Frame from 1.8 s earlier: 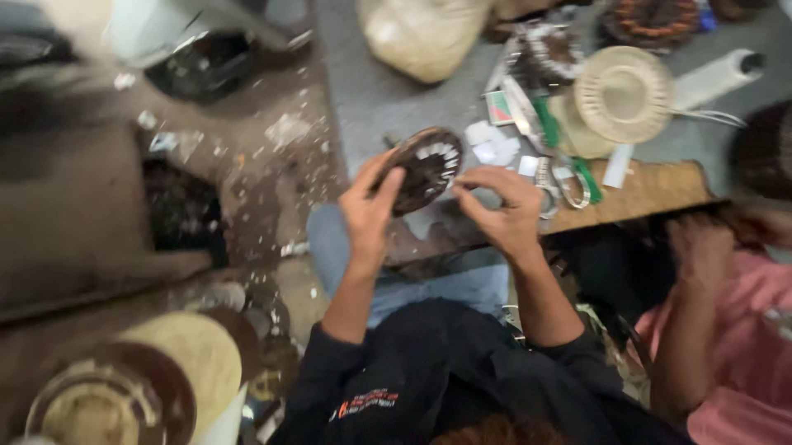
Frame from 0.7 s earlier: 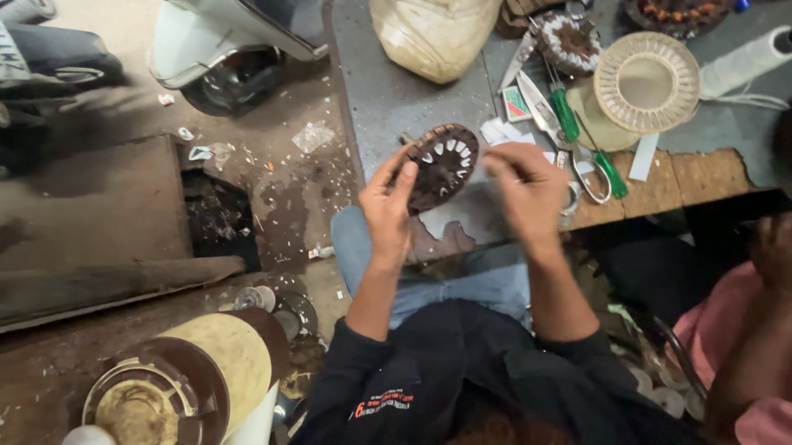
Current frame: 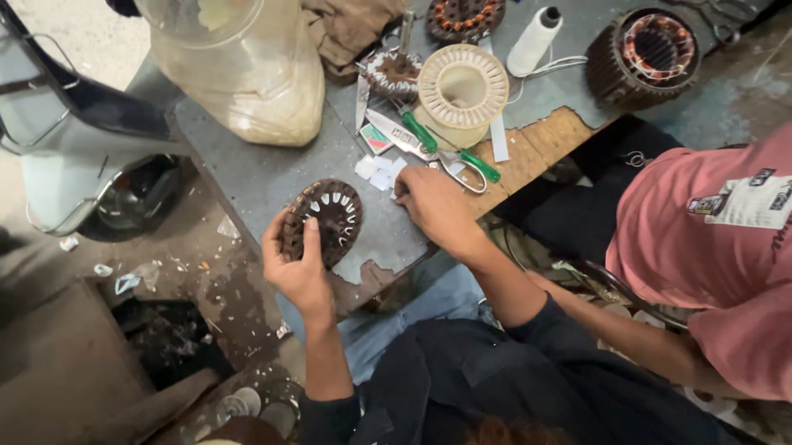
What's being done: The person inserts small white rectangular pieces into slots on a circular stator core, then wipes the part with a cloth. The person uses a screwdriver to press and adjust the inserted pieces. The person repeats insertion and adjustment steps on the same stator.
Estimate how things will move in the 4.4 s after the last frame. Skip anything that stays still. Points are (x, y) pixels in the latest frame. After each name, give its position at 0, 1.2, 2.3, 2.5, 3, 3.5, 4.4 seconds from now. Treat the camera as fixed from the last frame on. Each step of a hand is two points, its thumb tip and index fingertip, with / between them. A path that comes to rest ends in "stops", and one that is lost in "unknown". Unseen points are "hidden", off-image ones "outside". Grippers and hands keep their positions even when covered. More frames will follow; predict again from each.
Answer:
small white paper piece: (396, 195) (364, 264) (307, 243) (305, 235) hidden hidden hidden
small white paper piece: hidden (395, 202) hidden hidden (388, 202) (417, 249) (379, 257)
left hand: (311, 221)/(288, 210) (364, 270)/(358, 263) (299, 245)/(299, 227) (305, 246)/(295, 228) (301, 234)/(276, 222) (302, 232)/(276, 220) (371, 260)/(366, 252)
right hand: (399, 200)/(402, 191) (374, 262)/(365, 255) (320, 237)/(316, 228) (327, 228)/(323, 220) (401, 209)/(397, 204) (442, 270)/(425, 251) (388, 259)/(381, 245)

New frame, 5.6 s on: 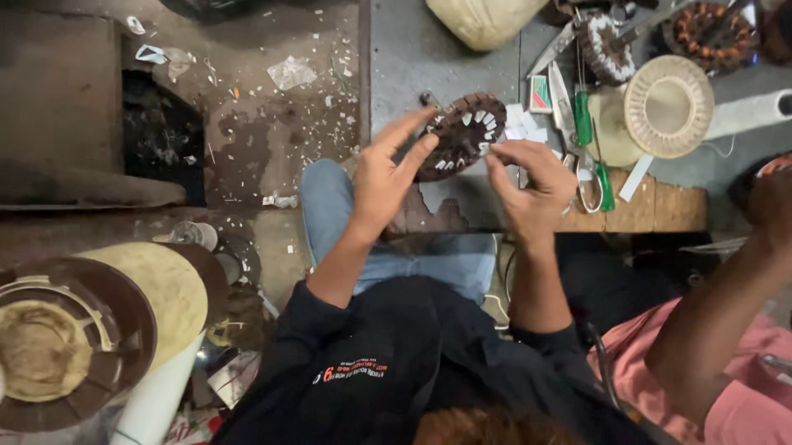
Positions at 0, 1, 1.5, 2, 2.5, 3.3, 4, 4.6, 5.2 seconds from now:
dark round stator core with shaft: (459, 136) (461, 130) (462, 124) (450, 131) (450, 139) (453, 132) (453, 132) (476, 128) (468, 127)
small white paper piece: (486, 150) (463, 121) (438, 112) hidden hidden hidden hidden hidden hidden
small white paper piece: hidden hidden hidden (546, 139) (518, 192) (474, 192) (468, 210) (471, 116) hidden
left hand: (431, 137)/(424, 109) (433, 125)/(440, 104) (432, 119)/(438, 99) (448, 116)/(436, 95) (453, 127)/(435, 101) (465, 198)/(463, 184) (450, 211)/(453, 199) (453, 113)/(459, 99) (445, 118)/(444, 99)
right hand: (491, 155)/(499, 144) (468, 126)/(479, 115) (486, 124)/(491, 118) (552, 148)/(557, 136) (512, 221)/(523, 196) (479, 203)/(483, 192) (475, 204)/(480, 194) (474, 126)/(484, 115) (497, 129)/(505, 117)

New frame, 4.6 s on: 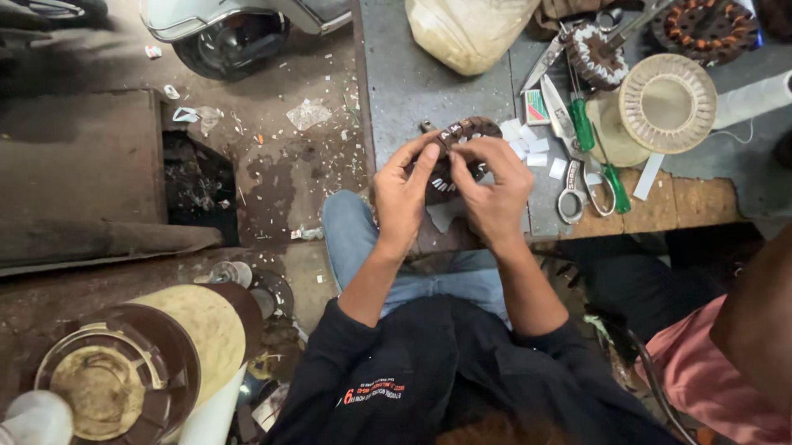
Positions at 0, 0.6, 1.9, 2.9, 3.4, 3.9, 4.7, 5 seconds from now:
dark round stator core with shaft: (459, 158) (453, 158) (451, 166) (451, 166) (451, 166) (445, 167) (454, 162) (453, 162)
small white paper piece: (558, 168) (558, 168) (507, 206) (463, 231) (472, 177) (438, 153) hidden hidden
left hand: (432, 149)/(437, 135) (426, 155)/(424, 136) (443, 186)/(412, 170) (459, 231)/(455, 226) (418, 173)/(402, 152) (417, 159)/(422, 145) (437, 157)/(429, 138) (435, 154)/(432, 137)
right hand: (453, 159)/(459, 148) (477, 157)/(483, 146) (514, 215)/(520, 200) (477, 242)/(475, 225) (474, 184)/(480, 173) (448, 163)/(455, 148) (553, 190)/(559, 181) (614, 178)/(627, 165)

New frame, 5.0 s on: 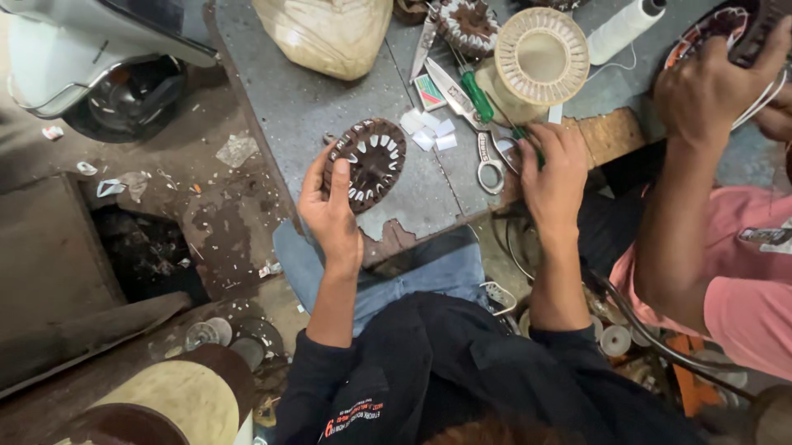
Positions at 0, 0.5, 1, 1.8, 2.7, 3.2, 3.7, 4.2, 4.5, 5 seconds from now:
large green-handled screwdriver: (468, 77) (468, 77) (477, 111) (409, 193) (414, 194) (418, 199) (427, 193) (414, 194) stops
left hand: (340, 164)/(335, 147) (337, 166)/(333, 149) (338, 168)/(336, 151) (328, 181)/(332, 158) (336, 177)/(336, 157) (336, 177)/(338, 157) (331, 177)/(334, 157) (347, 166)/(337, 157) stops
right hand: (521, 142)/(529, 126) (484, 131)/(495, 109) (500, 147)/(510, 123) (402, 219)/(389, 193) (405, 219)/(387, 191) (408, 220)/(394, 196) (417, 213)/(405, 184) (411, 215)/(401, 186) stops

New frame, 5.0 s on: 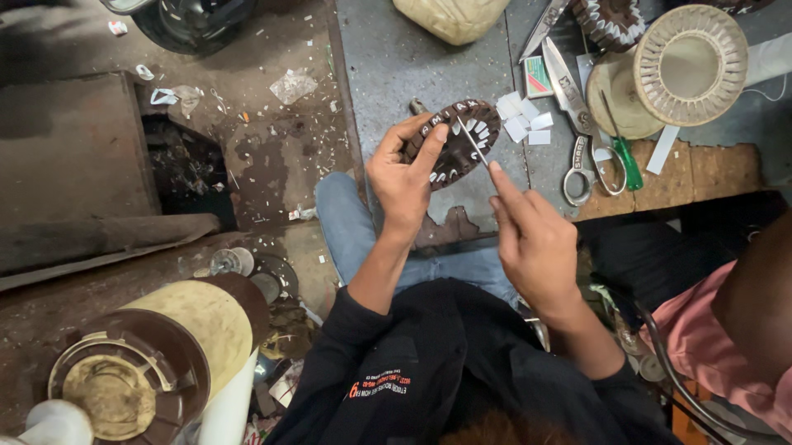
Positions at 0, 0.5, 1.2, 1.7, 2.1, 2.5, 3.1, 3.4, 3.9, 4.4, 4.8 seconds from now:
large green-handled screwdriver: (495, 174) (490, 176) (496, 183) (487, 182) (487, 191) (489, 182) (477, 187) (496, 205) (475, 216) (467, 216) (468, 221)
small green-handled screwdriver: (619, 140) (619, 140) (619, 140) (619, 140) (619, 140) (619, 140) (619, 140) (619, 140) (619, 140) (546, 183) (480, 177)
left hand: (440, 129)/(430, 117) (438, 130)/(429, 117) (424, 127)/(433, 112) (418, 129)/(427, 114) (417, 129)/(426, 114) (416, 130)/(426, 113) (418, 126)/(427, 111) (464, 172)/(470, 139) (485, 191)/(478, 170) (479, 188)/(462, 171) (478, 188)/(463, 175)
right hand: (496, 202)/(495, 165) (492, 204)/(490, 166) (494, 206)/(494, 169) (487, 205)/(480, 170) (482, 208)/(479, 178) (487, 208)/(484, 175) (476, 208)/(472, 171) (497, 214)/(497, 180) (634, 165)/(653, 149) (553, 196)/(554, 167) (480, 185)/(470, 152)

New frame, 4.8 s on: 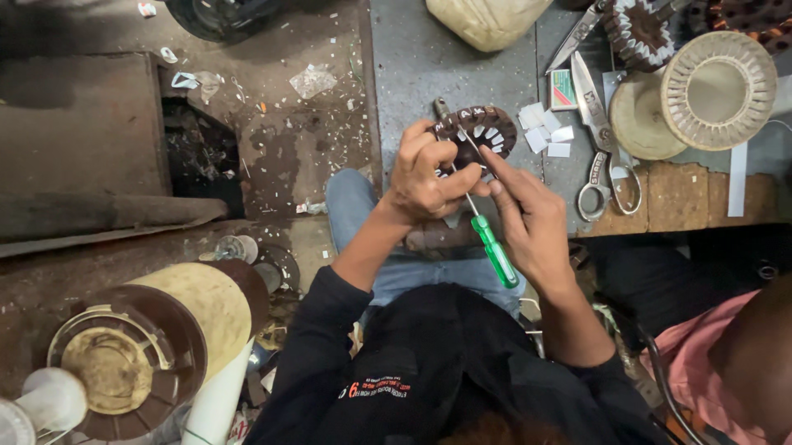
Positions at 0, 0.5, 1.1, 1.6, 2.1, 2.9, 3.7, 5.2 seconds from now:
large green-handled screwdriver: (478, 219) (483, 216) (490, 213) (493, 213) (481, 208) (463, 210) (457, 202) (452, 205)
small green-handled screwdriver: (493, 176) (491, 176) (492, 178) (497, 177) (482, 175) (479, 174) (488, 162) (514, 175)
left hand: (490, 186)/(477, 172) (485, 185)/(479, 169) (487, 177)/(469, 172) (475, 175)/(473, 163) (449, 193)/(408, 164) (470, 206)/(472, 190) (470, 202)/(465, 192) (461, 209)/(464, 199)
right hand: (494, 183)/(487, 149) (504, 175)/(485, 150) (493, 179)/(481, 147) (499, 174)/(480, 151) (477, 182)/(471, 146) (476, 180)/(467, 143) (490, 176)/(477, 131) (511, 189)/(516, 142)

